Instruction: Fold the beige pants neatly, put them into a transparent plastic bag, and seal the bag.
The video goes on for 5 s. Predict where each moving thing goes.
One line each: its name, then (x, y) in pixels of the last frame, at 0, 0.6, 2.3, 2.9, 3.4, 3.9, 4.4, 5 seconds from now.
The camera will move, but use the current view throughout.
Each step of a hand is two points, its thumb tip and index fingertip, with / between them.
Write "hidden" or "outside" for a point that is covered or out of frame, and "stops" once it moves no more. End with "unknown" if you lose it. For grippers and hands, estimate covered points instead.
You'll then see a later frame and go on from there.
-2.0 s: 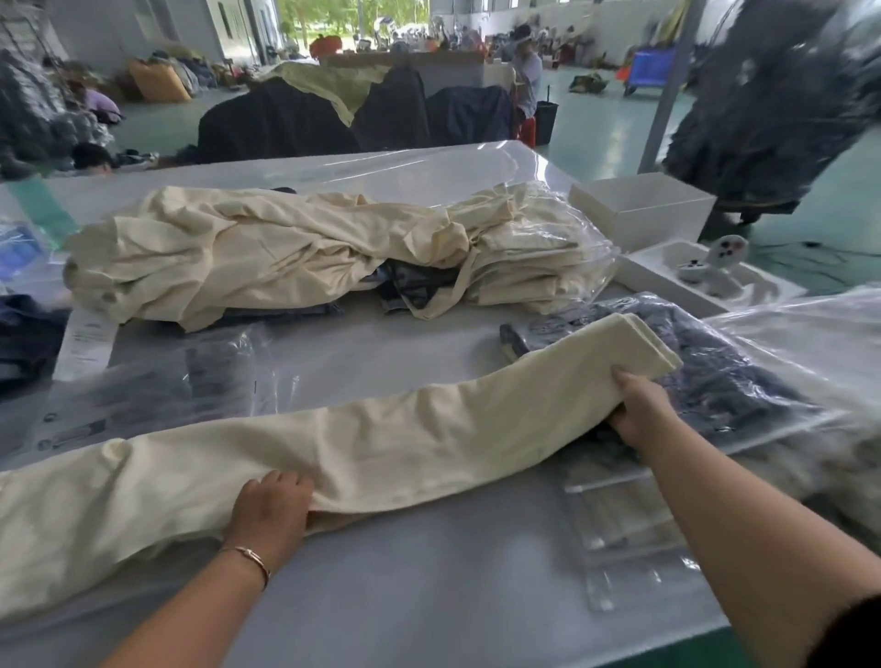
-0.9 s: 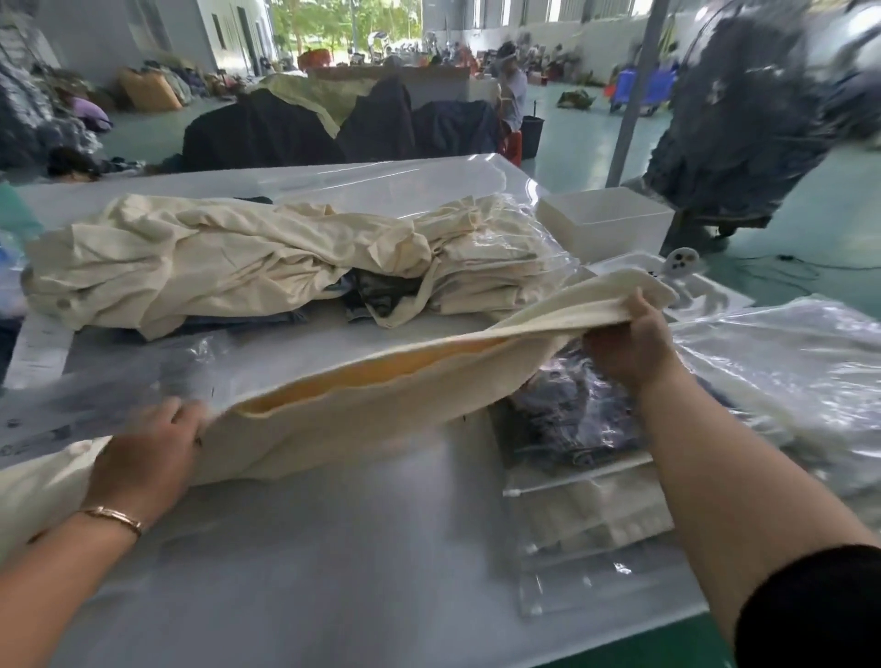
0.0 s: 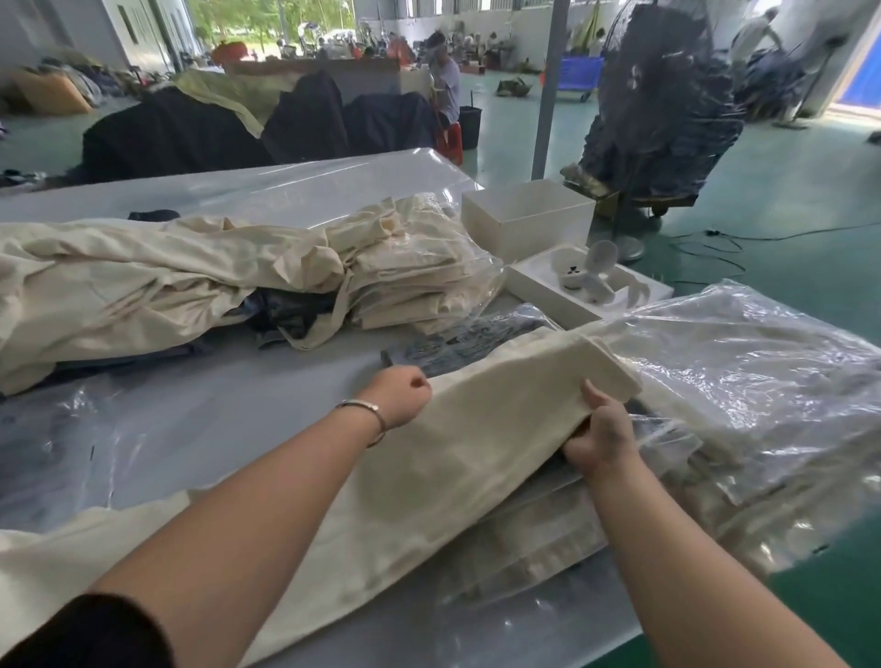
beige pants: (344, 530) (454, 436) (294, 519) (223, 500) (158, 563) (206, 551) (336, 486) (325, 509)
left hand: (426, 388)/(429, 393) (526, 340)/(523, 363) (233, 545)/(222, 504) (45, 491)/(141, 491) (121, 509)/(142, 505) (263, 380)/(298, 370) (347, 397)/(349, 389) (342, 446)/(329, 436)
right hand: (574, 376)/(556, 371) (551, 378)/(536, 367) (628, 322)/(619, 329) (108, 586)/(88, 509) (224, 659)/(256, 578) (279, 486)/(303, 471) (565, 386)/(610, 355) (489, 369)/(500, 306)

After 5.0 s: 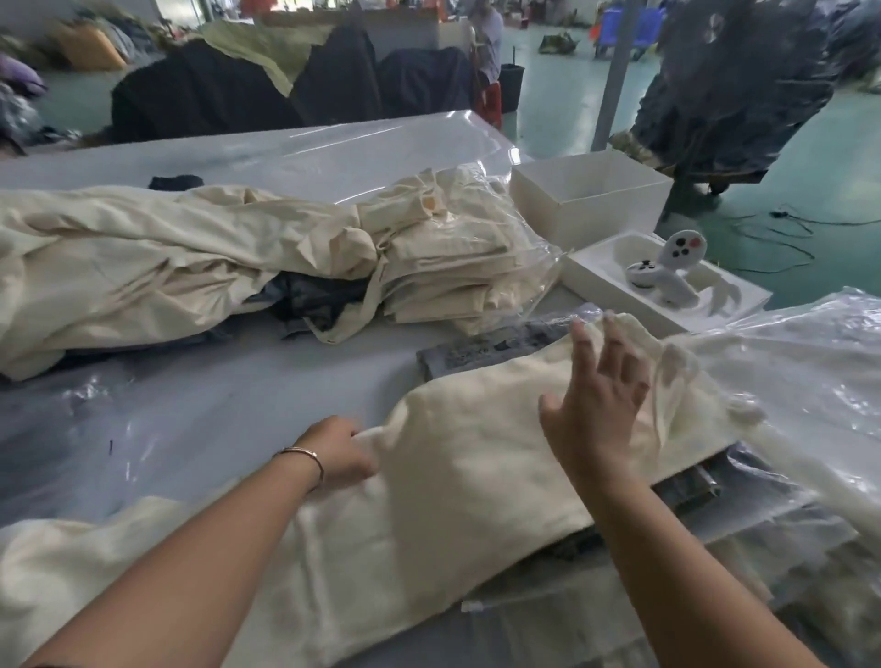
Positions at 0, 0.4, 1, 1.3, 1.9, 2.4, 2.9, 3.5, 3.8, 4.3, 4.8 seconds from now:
beige pants: (351, 544) (347, 562) (328, 559) (322, 557) (322, 552) (298, 548) (184, 592) (164, 583) (171, 582) (188, 563) (241, 532)
left hand: (371, 468)/(358, 456) (372, 478)/(351, 471) (315, 518)/(319, 536) (321, 504)/(334, 503) (214, 497)/(187, 497) (141, 490)/(136, 478) (5, 564)/(2, 540) outside outside outside outside
right hand: (556, 398)/(578, 321) (406, 455)/(382, 442) (374, 490)/(365, 468) (311, 454)/(347, 486) (394, 423)/(397, 402) (411, 364)/(404, 361) (119, 489)/(127, 453) (134, 452)/(144, 463) (149, 454)/(182, 460) (162, 474)/(186, 470) (247, 428)/(282, 429)

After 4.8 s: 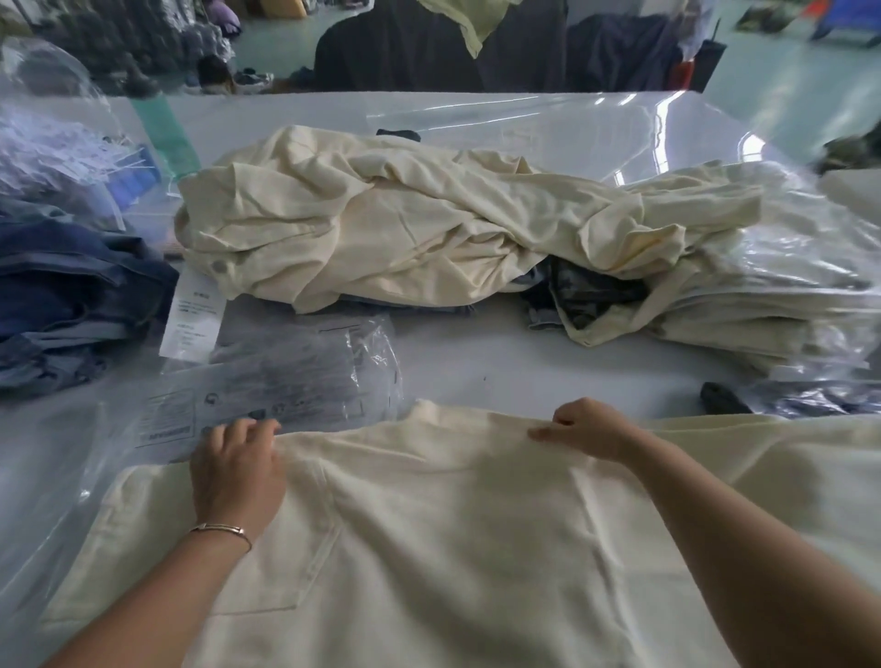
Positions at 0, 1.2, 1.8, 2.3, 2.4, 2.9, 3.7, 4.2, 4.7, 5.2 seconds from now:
beige pants: (537, 544) (716, 533) outside outside outside outside outside (841, 654) (481, 562) (446, 556)
left hand: (268, 451)/(269, 442) (728, 424)/(717, 437) outside outside outside outside outside outside (451, 547)/(451, 535) (428, 512)/(424, 513)
right hand: (528, 426)/(566, 438) outside outside outside outside outside outside outside (560, 652)/(511, 574) outside/(507, 621)

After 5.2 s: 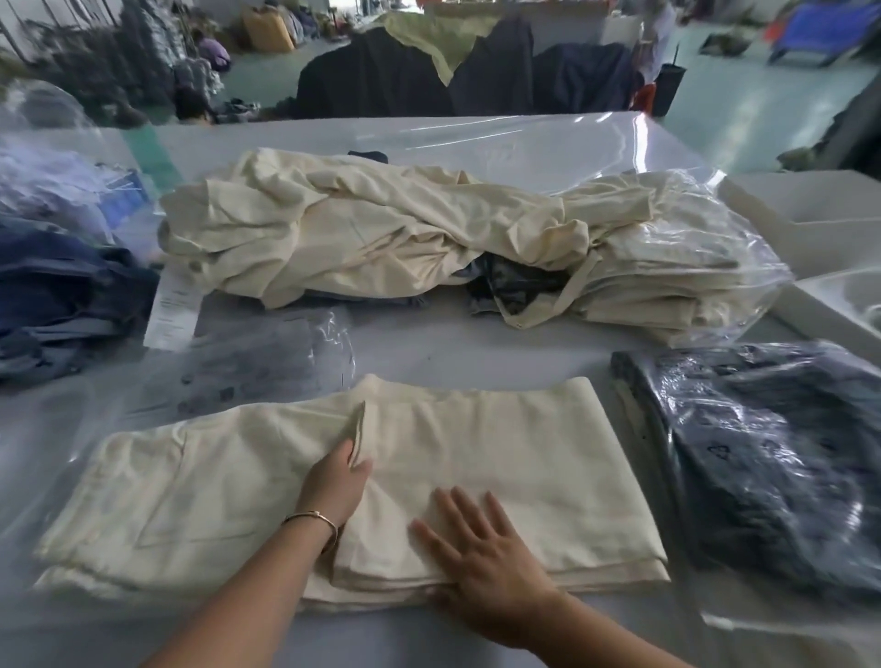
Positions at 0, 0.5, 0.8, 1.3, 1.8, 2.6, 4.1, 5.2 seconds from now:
beige pants: (379, 489) (368, 484) (376, 490) (411, 490) (410, 503) (315, 495) (452, 481) (450, 477)
left hand: (368, 460)/(366, 462) (428, 486)/(437, 464) (421, 513)/(432, 493) (436, 531)/(452, 487) (176, 520)/(124, 528) (147, 403)/(151, 408) (353, 440)/(322, 424) (390, 472)/(368, 434)
right hand: (432, 598)/(430, 542) (520, 509)/(529, 460) (613, 490)/(602, 453) (619, 459)/(618, 435) (613, 483)/(615, 469) (475, 436)/(459, 417) (556, 442)/(564, 444) (491, 560)/(475, 479)

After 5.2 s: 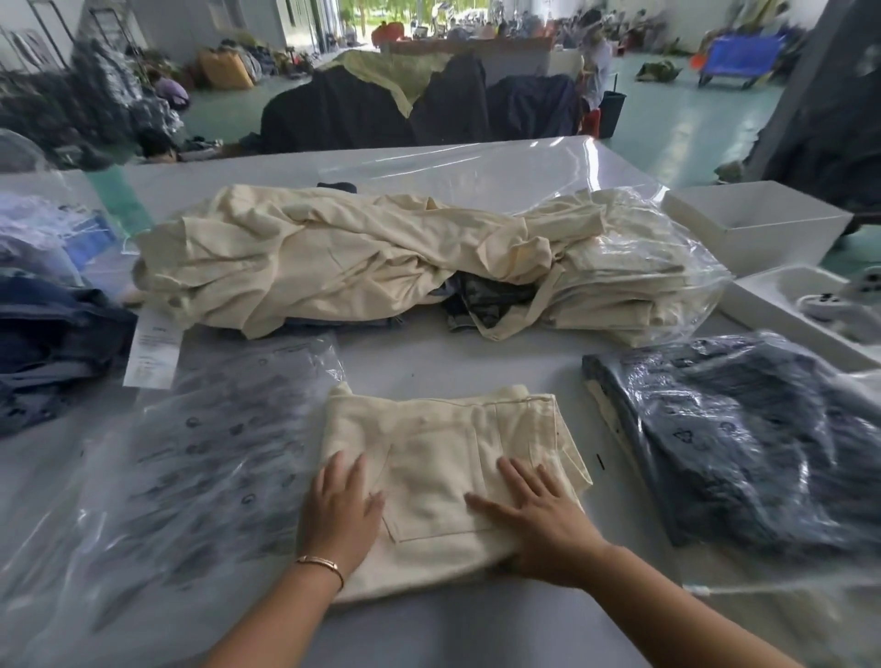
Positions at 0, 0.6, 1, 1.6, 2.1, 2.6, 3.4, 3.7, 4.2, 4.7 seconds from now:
beige pants: (443, 485) (440, 486) (444, 485) (446, 486) (456, 528) (462, 497) (520, 519) (520, 510) (529, 522) (539, 556)
transparent plastic bag: (213, 461) (213, 461) (213, 461) (213, 461) (213, 461) (213, 461) (213, 461) (213, 461) (219, 495) (214, 486)
left hand: (385, 485)/(360, 452) (348, 486)/(330, 498) (365, 495)/(340, 494) (372, 498)/(343, 506) (389, 549)/(396, 496) (350, 492)/(338, 514) (363, 508)/(361, 518) (222, 651)/(237, 609) (240, 595)/(246, 558) (222, 541)/(217, 554)
right hand: (488, 559)/(467, 484) (476, 541)/(506, 526) (533, 439)/(534, 388) (445, 488)/(450, 441) (449, 459)/(457, 366) (484, 449)/(480, 410) (452, 559)/(468, 486) (463, 505)/(480, 480) (489, 509)/(504, 496) (495, 538)/(512, 523)

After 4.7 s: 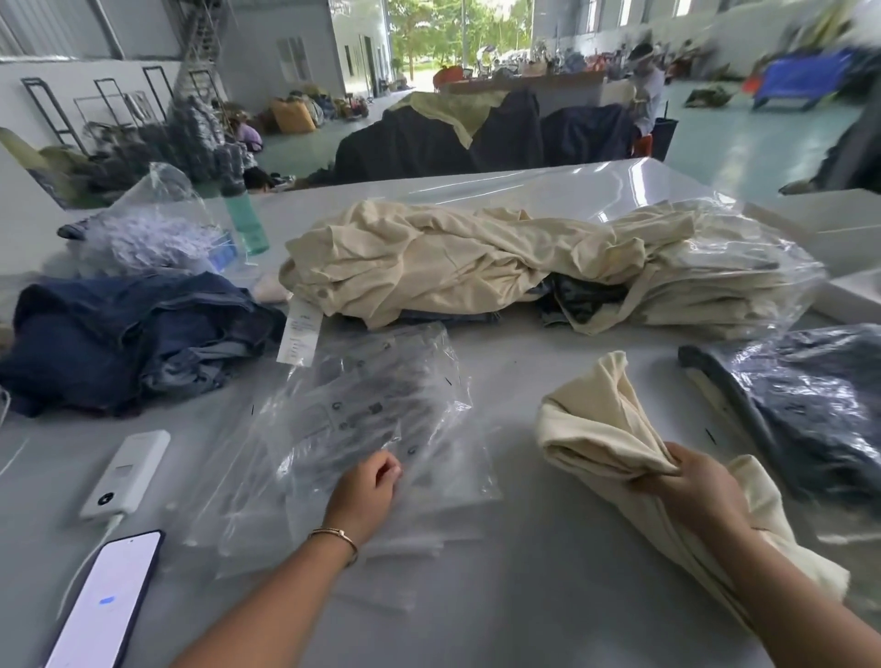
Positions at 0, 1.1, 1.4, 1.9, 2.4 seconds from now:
beige pants: (674, 493) (653, 453) (656, 503) (642, 482) (651, 471)
transparent plastic bag: (385, 427) (411, 428) (431, 432) (526, 342) (578, 339)
left hand: (394, 471)/(398, 477) (488, 442)/(489, 458) (486, 373)/(490, 388) (585, 385)/(580, 373) (521, 364)/(508, 331)
right hand: (630, 479)/(644, 468) (633, 456)/(619, 409) (618, 511)/(584, 460) (600, 418)/(602, 413) (614, 409)/(617, 413)

